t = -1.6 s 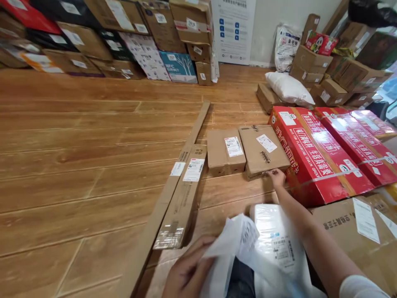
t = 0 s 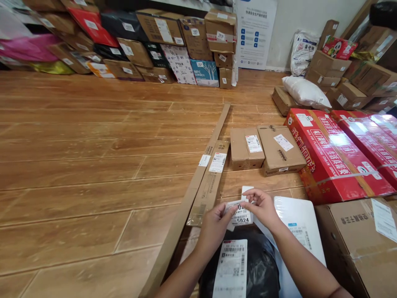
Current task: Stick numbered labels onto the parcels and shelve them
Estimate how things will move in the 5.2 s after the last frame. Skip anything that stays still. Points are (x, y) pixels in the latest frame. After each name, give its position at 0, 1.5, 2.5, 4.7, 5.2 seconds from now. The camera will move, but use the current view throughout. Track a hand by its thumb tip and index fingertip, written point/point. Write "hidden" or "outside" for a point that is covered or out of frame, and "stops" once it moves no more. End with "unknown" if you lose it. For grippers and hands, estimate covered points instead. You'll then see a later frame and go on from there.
strip of numbered labels: (240, 214) (215, 217) (228, 217) (277, 213) (242, 230)
long narrow cardboard box: (195, 182) (195, 182) (195, 182) (194, 183) (182, 199)
number label 5023: (239, 207) (249, 163) stops
number label 5024: (241, 220) (219, 205) (232, 207) (221, 148) (221, 148)
number label 5025: hidden hidden hidden (273, 201) (243, 205)
left hand: (239, 205)/(235, 212) (202, 209)/(210, 211) (222, 210)/(225, 209) (172, 235)/(171, 226) unknown
right hand: (239, 203)/(242, 200) (209, 215)/(212, 211) (220, 213)/(227, 215) (278, 201)/(282, 210) (237, 217)/(237, 212)

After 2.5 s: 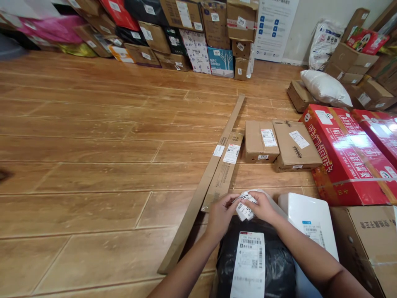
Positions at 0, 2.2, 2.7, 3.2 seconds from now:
strip of numbered labels: (245, 207) (291, 209) (265, 220) (242, 246)
long narrow cardboard box: (211, 170) (207, 171) (200, 185) (180, 221)
number label 5024: (246, 198) (235, 139) stops
number label 5025: hidden (289, 196) (261, 197) (239, 225)
left hand: (240, 199)/(242, 199) (187, 218)/(186, 210) unknown
right hand: (238, 202)/(243, 205) (293, 197)/(296, 206) (263, 207)/(259, 203) (233, 232)/(243, 237)

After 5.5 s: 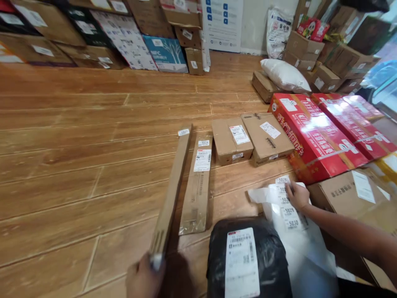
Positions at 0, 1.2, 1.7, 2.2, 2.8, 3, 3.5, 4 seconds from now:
strip of numbered labels: (287, 209) outside (395, 213) (390, 213) outside outside outside outside
number label 5026: (282, 180) outside (380, 179) (379, 179) (396, 181) stops
number label 5027: hidden outside (391, 198) (385, 204) outside outside (386, 199) hidden
number label 5028: hidden outside (392, 207) (390, 213) outside outside outside outside
number label 5029: (288, 211) outside (396, 217) (395, 221) outside outside outside outside
left hand: (158, 255)/(153, 254) outside outside/(376, 201) (390, 201)/(375, 207) outside/(392, 209) outside/(396, 215) outside/(396, 243) outside/(395, 248)
right hand: (284, 183)/(290, 193) outside (391, 183)/(389, 183) (391, 179)/outside outside/(395, 204) outside/(395, 208) (389, 201)/(381, 201) unknown

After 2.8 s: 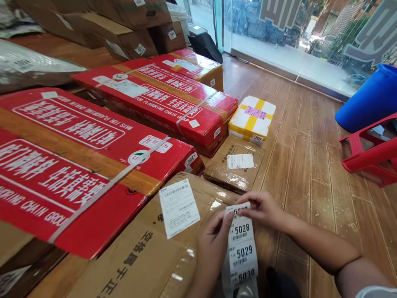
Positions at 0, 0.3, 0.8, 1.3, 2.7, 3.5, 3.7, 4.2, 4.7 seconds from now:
strip of numbered labels: (241, 247) (246, 256) outside outside (234, 285) outside outside hidden hidden
number label 5027: (239, 210) (239, 220) (249, 181) hidden hidden hidden hidden hidden hidden
number label 5028: (241, 229) (244, 246) (247, 274) (249, 284) (229, 268) outside outside hidden outside
number label 5029: (242, 252) (248, 269) (246, 287) (247, 293) (235, 275) outside outside hidden hidden
left hand: (234, 214)/(236, 218) (237, 221)/(237, 229) (247, 279)/(242, 288) (245, 284)/(244, 296) (229, 276)/(232, 270) outside/(220, 284) outside unknown
right hand: (234, 219)/(232, 212) (239, 218)/(238, 212) (249, 184)/(248, 183) unknown

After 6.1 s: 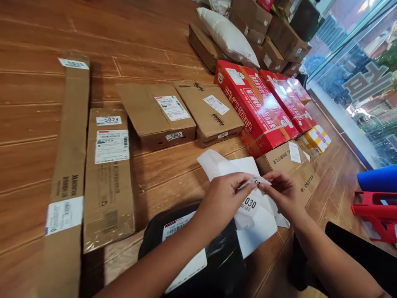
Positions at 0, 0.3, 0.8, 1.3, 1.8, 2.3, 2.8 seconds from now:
strip of numbered labels: (249, 199) (254, 190) (276, 220) (280, 227) (257, 219) (263, 228) (260, 224)
number label 5029: (257, 182) (258, 182) (278, 212) (286, 215) (268, 242) hidden hidden
left hand: (257, 185)/(256, 192) (259, 174)/(245, 185) (281, 206)/(278, 210) (284, 224)/(270, 236) (256, 212)/(250, 224) (262, 219)/(254, 236) (260, 220)/(258, 238)
right hand: (260, 187)/(261, 184) (267, 171)/(265, 174) (279, 214)/(275, 212) (290, 213)/(288, 211) (267, 246)/(264, 247) (264, 245)/(266, 243) (271, 228)/(264, 215)

